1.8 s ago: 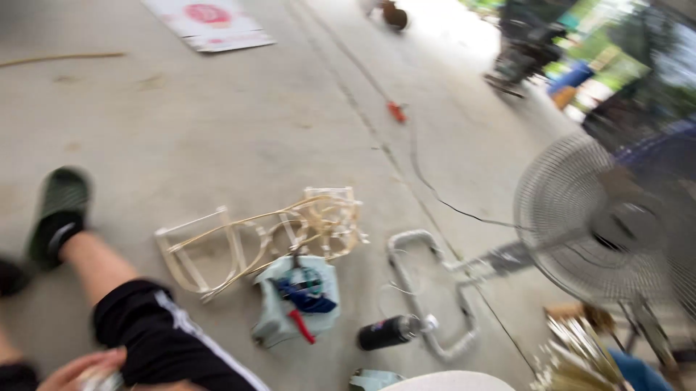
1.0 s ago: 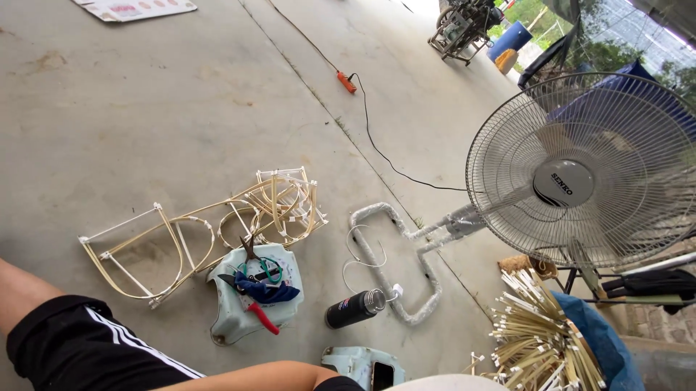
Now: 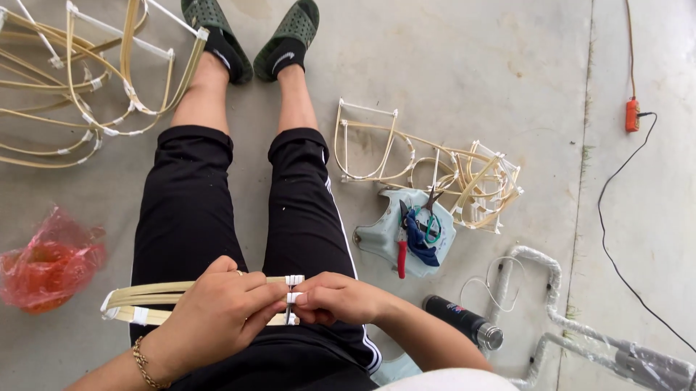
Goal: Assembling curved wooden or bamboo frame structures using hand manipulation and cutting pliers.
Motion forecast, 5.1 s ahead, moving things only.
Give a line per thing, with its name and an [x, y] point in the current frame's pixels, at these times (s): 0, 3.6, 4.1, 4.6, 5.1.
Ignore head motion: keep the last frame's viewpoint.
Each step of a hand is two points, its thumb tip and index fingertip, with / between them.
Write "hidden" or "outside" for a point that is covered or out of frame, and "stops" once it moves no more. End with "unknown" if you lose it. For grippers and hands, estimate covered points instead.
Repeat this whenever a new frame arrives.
curved bamboo frame with white crossbars: [201, 301] hidden hidden hidden [276, 320]
red-handled cutting pliers: [402, 241] [415, 261] [375, 279] [361, 276] [338, 296]
right hand: [299, 298]/[311, 319] [411, 268]/[401, 261] [369, 300]/[371, 277] [369, 305]/[368, 273] [351, 342]/[332, 277]

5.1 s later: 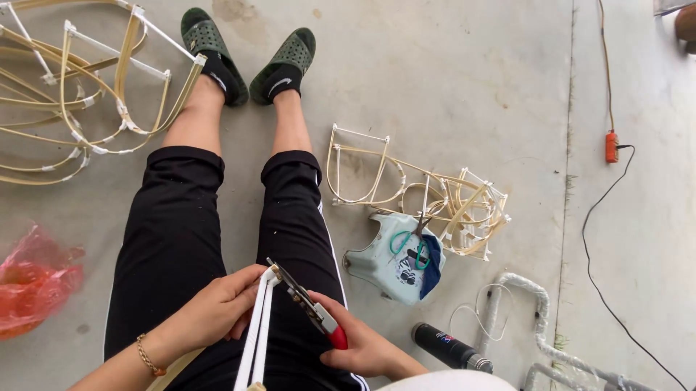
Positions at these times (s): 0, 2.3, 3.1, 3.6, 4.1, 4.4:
curved bamboo frame with white crossbars: [248, 337] [10, 79] stops
red-handled cutting pliers: [315, 312] [401, 267] [387, 273] stops
curved bamboo frame with white crossbars: [357, 165] [357, 165] [346, 174] [284, 156] [309, 244] [330, 273]
right hand: [328, 360]/[310, 292] [390, 280]/[413, 267] [333, 216]/[337, 214] [329, 242]/[323, 238] [341, 265]/[347, 237] [356, 251]/[355, 227]

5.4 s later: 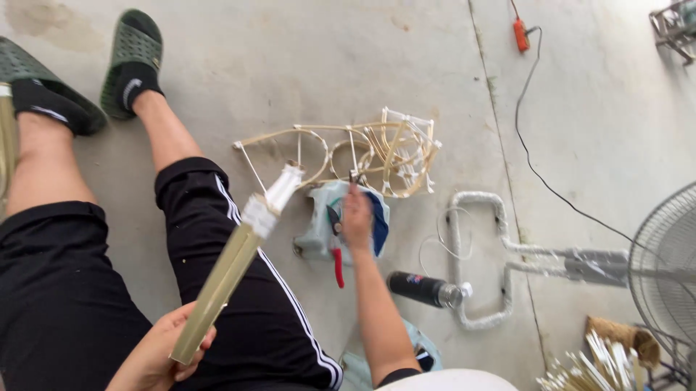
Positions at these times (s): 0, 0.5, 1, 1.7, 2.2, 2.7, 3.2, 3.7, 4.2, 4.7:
curved bamboo frame with white crossbars: [239, 261] [177, 225] [203, 234] [118, 156] [176, 158] [227, 161] [237, 181] [242, 180] [177, 218] [163, 276]
dark blue cloth: [378, 223] [325, 204] [199, 164] [207, 188] [168, 198] [188, 164] [208, 132] [171, 247] [214, 201] [199, 280]
left hand: [210, 322]/[221, 310] [182, 306]/[193, 279] [173, 312]/[191, 278] [92, 264]/[80, 232] unknown
right hand: [346, 202]/[347, 190] [346, 205]/[340, 198] [200, 207]/[188, 197] [219, 204]/[209, 168] [207, 186]/[195, 174] unknown

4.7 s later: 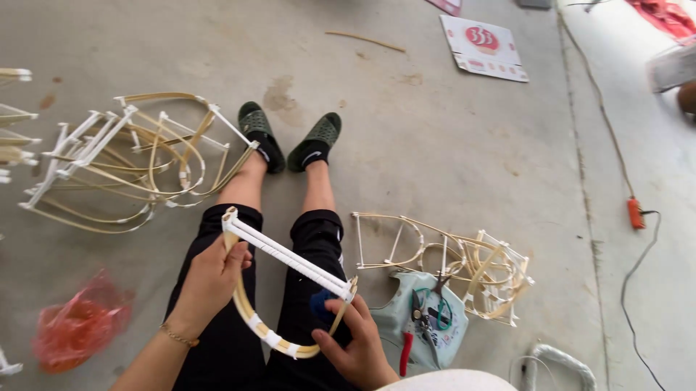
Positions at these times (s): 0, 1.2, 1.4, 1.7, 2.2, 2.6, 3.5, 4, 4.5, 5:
curved bamboo frame with white crossbars: [283, 295] [162, 197] stops
curved bamboo frame with white crossbars: [390, 241] [390, 241] [390, 241] [387, 236] [306, 273] [290, 275] [318, 308] [320, 311] [322, 323] [331, 288]
dark blue cloth: [323, 305] [435, 319] [435, 319] [435, 319] [435, 319] [435, 319] [435, 319] [435, 319] [428, 321] [275, 319]
right hand: [319, 330]/[329, 302] [372, 306]/[379, 290] [361, 307]/[361, 304] [367, 274]/[371, 268] [377, 327]/[384, 320] [351, 333]/[395, 279] [371, 293]/[379, 262] [378, 293]/[387, 262] [414, 317]/[436, 313] [313, 312]/[310, 307]

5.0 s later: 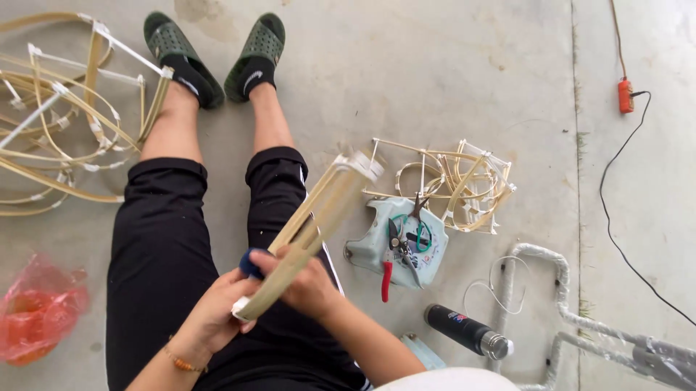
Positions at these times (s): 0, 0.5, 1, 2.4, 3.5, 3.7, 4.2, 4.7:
curved bamboo frame with white crossbars: [304, 234] [308, 229] [291, 195] [254, 196] [245, 282] [241, 284] [240, 280] [267, 299]
dark blue cloth: [252, 263] [317, 186] [309, 232] [313, 230] [276, 283] [264, 303] [261, 288] [258, 275]
left hand: [257, 286]/[269, 273] [261, 292]/[278, 275] [211, 256]/[192, 215] [239, 271]/[263, 256] [166, 212]/[160, 198] [166, 214]/[158, 194] [177, 273]/[146, 237] [233, 279]/[248, 244]
right hand: [293, 250]/[289, 246] [311, 197]/[310, 199] [327, 236]/[310, 207] [307, 234]/[304, 217] [273, 315]/[279, 278] [261, 341]/[265, 300] [286, 255]/[281, 242] [274, 274]/[259, 264]

